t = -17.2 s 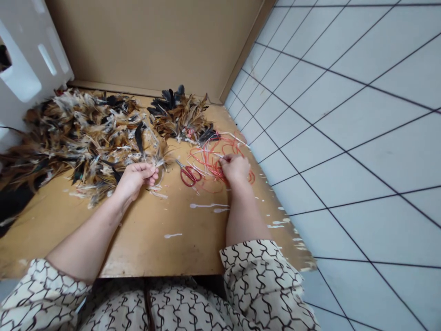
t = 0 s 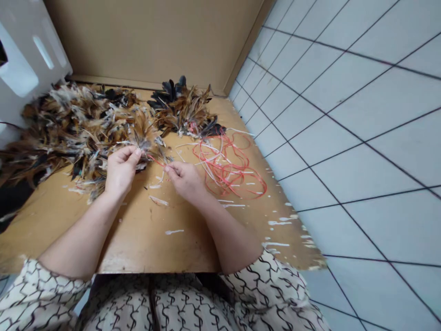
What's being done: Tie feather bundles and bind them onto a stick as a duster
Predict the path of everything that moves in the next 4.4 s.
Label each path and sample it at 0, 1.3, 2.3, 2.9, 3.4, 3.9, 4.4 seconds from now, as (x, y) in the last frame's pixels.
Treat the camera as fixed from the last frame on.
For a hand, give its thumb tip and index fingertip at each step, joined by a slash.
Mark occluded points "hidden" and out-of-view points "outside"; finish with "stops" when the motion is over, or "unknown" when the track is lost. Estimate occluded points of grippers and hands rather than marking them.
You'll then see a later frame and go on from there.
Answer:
small brown feather bundle: (143, 138) (165, 154) (168, 160) (171, 155) (169, 160) (176, 163) (166, 164)
short red string piece: (157, 162) (163, 168) (158, 171) (163, 170) (158, 170) (163, 171) (159, 174)
left hand: (143, 150)/(145, 154) (164, 165)/(158, 175) (153, 170)/(154, 176) (168, 168)/(160, 177) (159, 168)/(156, 174) (166, 171)/(161, 179) (156, 176)/(155, 182)
right hand: (166, 168)/(166, 179) (167, 165)/(164, 172) (163, 173)/(162, 178) (161, 169)/(166, 175) (161, 176)/(160, 184) unknown

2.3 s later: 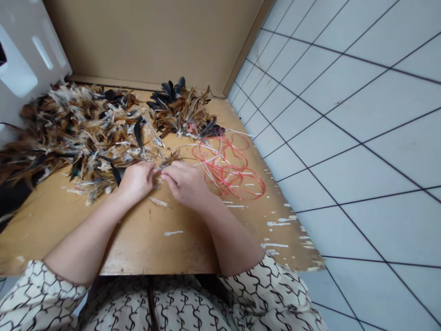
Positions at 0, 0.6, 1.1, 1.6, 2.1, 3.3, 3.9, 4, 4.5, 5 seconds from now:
small brown feather bundle: (167, 161) (171, 156) (169, 161) (176, 164) (165, 165) (168, 154) (167, 155) stops
left hand: (152, 171)/(154, 177) (167, 168)/(160, 177) (158, 169)/(155, 175) (166, 172)/(161, 179) (155, 177)/(155, 183) (161, 170)/(161, 170) (161, 169)/(160, 171) (162, 170)/(161, 172) (164, 173)/(162, 175) (165, 173)/(163, 177)

